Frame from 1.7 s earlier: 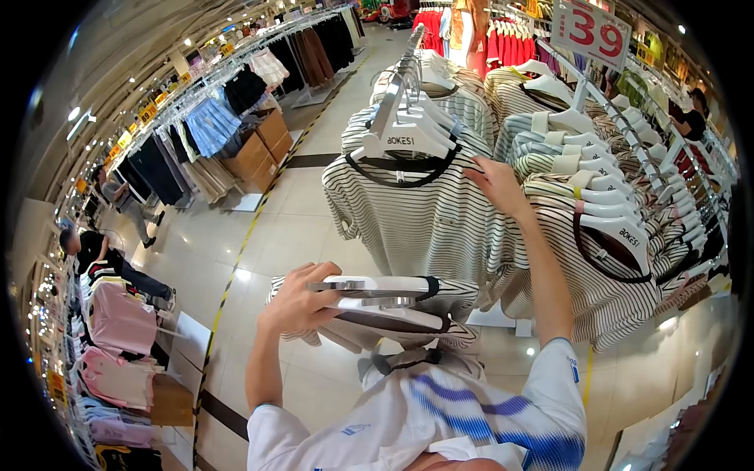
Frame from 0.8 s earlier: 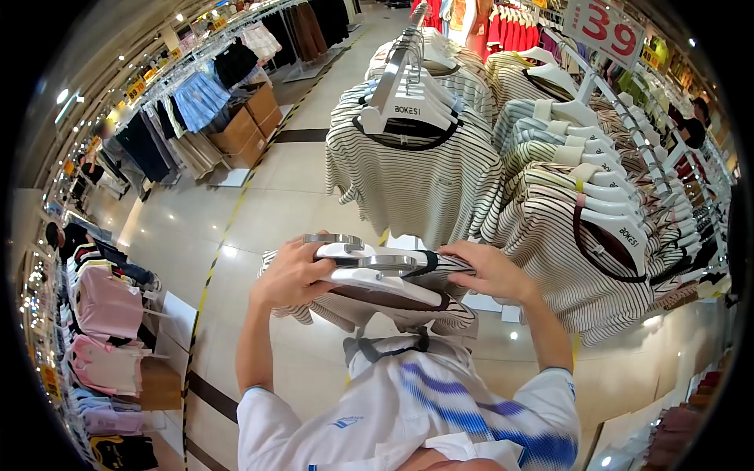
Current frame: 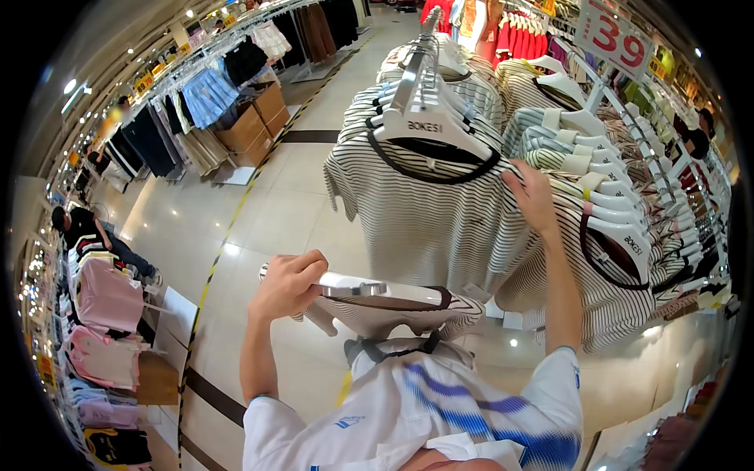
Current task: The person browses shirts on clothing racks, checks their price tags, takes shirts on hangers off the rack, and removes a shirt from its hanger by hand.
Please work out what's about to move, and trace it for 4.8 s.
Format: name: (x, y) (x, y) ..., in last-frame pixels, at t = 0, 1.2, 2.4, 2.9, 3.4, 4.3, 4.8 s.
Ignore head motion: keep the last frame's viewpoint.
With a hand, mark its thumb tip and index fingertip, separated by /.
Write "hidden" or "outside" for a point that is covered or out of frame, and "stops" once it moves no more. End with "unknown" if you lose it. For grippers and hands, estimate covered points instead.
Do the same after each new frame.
black-collared striped shirt on hanger: (426, 212) (434, 150) stops
maroon-collared striped shirt on hanger: (377, 313) (423, 235) (407, 222) (400, 227) (399, 223) (421, 216) (421, 216)
left hand: (317, 284)/(319, 273) (379, 175)/(368, 166) (324, 219)/(328, 223) (325, 215)/(330, 218) (360, 251)/(360, 254) (340, 316)/(338, 318) (474, 338)/(471, 341)
right hand: (506, 172)/(510, 161) (498, 203)/(503, 187) (488, 258)/(487, 257) (496, 273)/(495, 269) (459, 289)/(467, 287) (454, 327)/(454, 324) (545, 362)/(546, 358)

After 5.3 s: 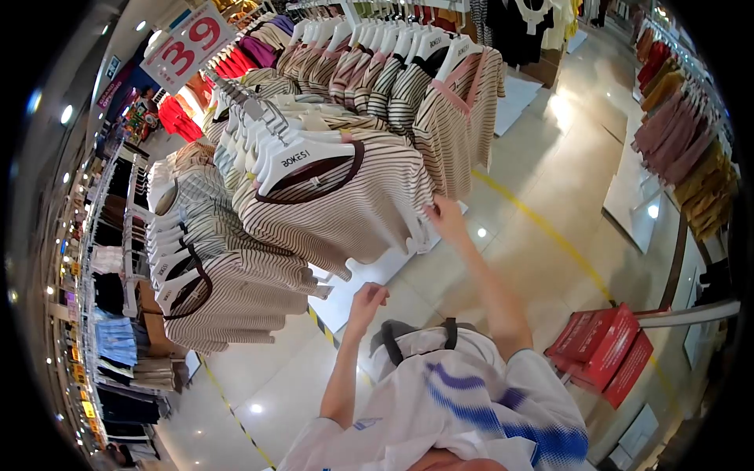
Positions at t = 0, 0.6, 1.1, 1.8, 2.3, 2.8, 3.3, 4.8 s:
brown striped polo shirt with cream collar: (228, 198) (228, 198) (228, 198) (228, 198) (228, 198) (228, 198) (228, 198) (314, 133)
white BOKESI hanger: hidden hidden hidden (281, 138) (281, 138) (281, 138) (281, 138) (279, 118)
left hand: (384, 289)/(385, 291) (330, 269)/(329, 268) (268, 199)/(241, 179) (235, 169)/(229, 170) (246, 163)/(243, 168) (246, 136)/(243, 139) (228, 158)/(230, 162) (277, 197)/(262, 162)
right hand: (423, 208)/(430, 198) (419, 246)/(426, 249) (411, 180)/(417, 167) (319, 111)/(314, 103) (327, 112)/(326, 107) (307, 107)/(304, 103) (340, 102)/(341, 93) (321, 106)/(319, 99)

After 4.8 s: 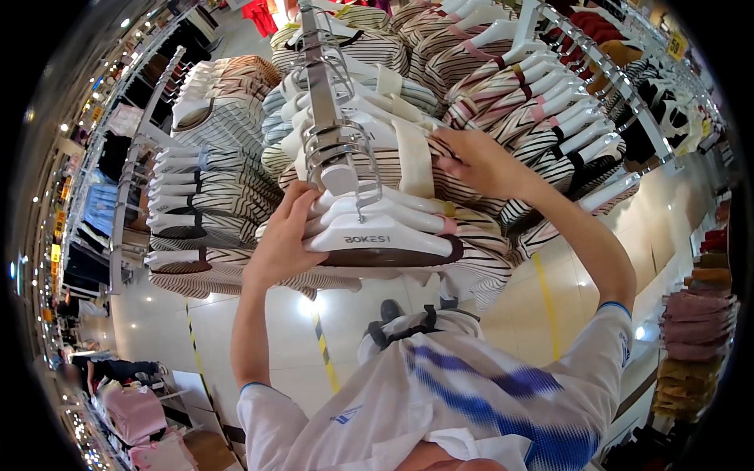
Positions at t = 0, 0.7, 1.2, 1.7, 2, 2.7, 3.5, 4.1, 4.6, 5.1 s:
brown striped polo shirt with cream collar: (406, 167) (474, 161) (604, 188) (690, 263) (668, 317) (427, 359) (382, 325) (383, 313) (381, 313) (383, 301)
white BOKESI hanger: (371, 132) (432, 77) hidden hidden hidden (491, 319) (380, 247) (383, 234) (384, 226) (383, 221)
left hand: (323, 251)/(320, 192) (313, 244)/(313, 185) (322, 230)/(320, 179) (342, 278)/(309, 253) (505, 400)/(508, 361) (391, 368)/(398, 353) (350, 347)/(357, 339) (356, 347)/(360, 341) (357, 351)/(360, 345) (348, 336)/(353, 333)
right hand: (439, 156)/(440, 138) (529, 132)/(527, 113) unknown

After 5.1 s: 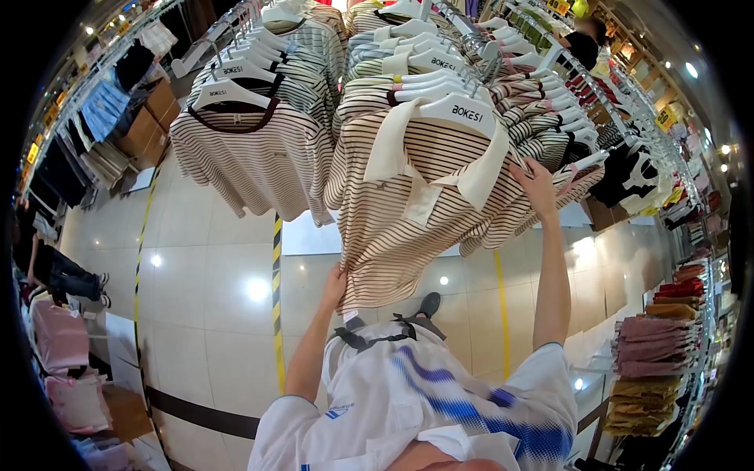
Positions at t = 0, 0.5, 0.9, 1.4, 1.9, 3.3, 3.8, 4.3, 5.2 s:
brown striped polo shirt with cream collar: (412, 210) (413, 205) (415, 198) (424, 191) (419, 229) (398, 265) (369, 255) (348, 268) (341, 283)
white BOKESI hanger: (463, 112) (462, 112) (461, 111) (469, 116) (445, 179) (442, 242) (428, 221) (503, 166) (469, 118)
left hand: (346, 264)/(349, 265) (349, 263)/(353, 262) (357, 260)/(357, 258) (374, 212)/(347, 193) (336, 166)/(322, 136) (317, 208)/(334, 197) (305, 189)/(315, 180) (343, 232)/(354, 224) (310, 251)/(317, 242)
right hand: (513, 166)/(519, 165) (510, 167)/(515, 162) (504, 166)/(513, 154) (514, 175)/(520, 167) (496, 248)/(506, 234) (492, 245)/(487, 234) (487, 260)/(480, 240) (547, 147)/(533, 142) (477, 86)/(475, 92)

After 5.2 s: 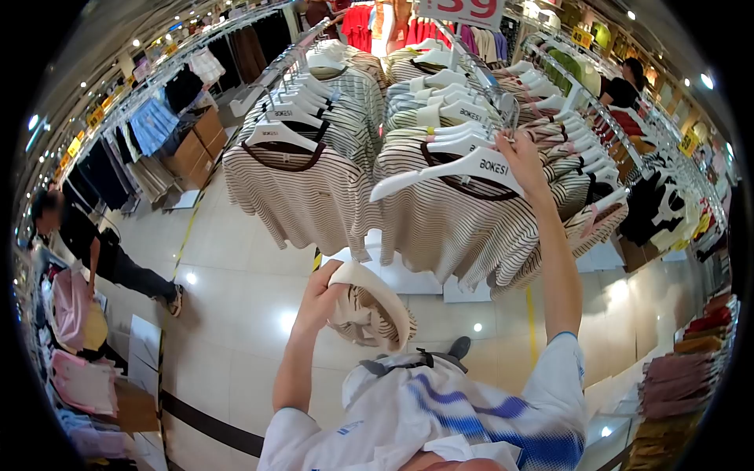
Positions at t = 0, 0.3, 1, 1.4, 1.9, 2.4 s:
brown striped polo shirt with cream collar: (371, 311) (366, 306) (343, 256) (318, 242) (293, 243) (271, 249)
left hand: (346, 280)/(353, 273) (348, 270)/(353, 263) (309, 195)/(314, 190) (269, 158)/(280, 150) (207, 165)/(216, 162) (202, 152)/(211, 154)
right hand: (497, 136)/(496, 142) (497, 139)/(504, 142) (394, 282)/(400, 239) (397, 268)/(391, 260) (391, 289)/(386, 294) (323, 303)/(325, 286)

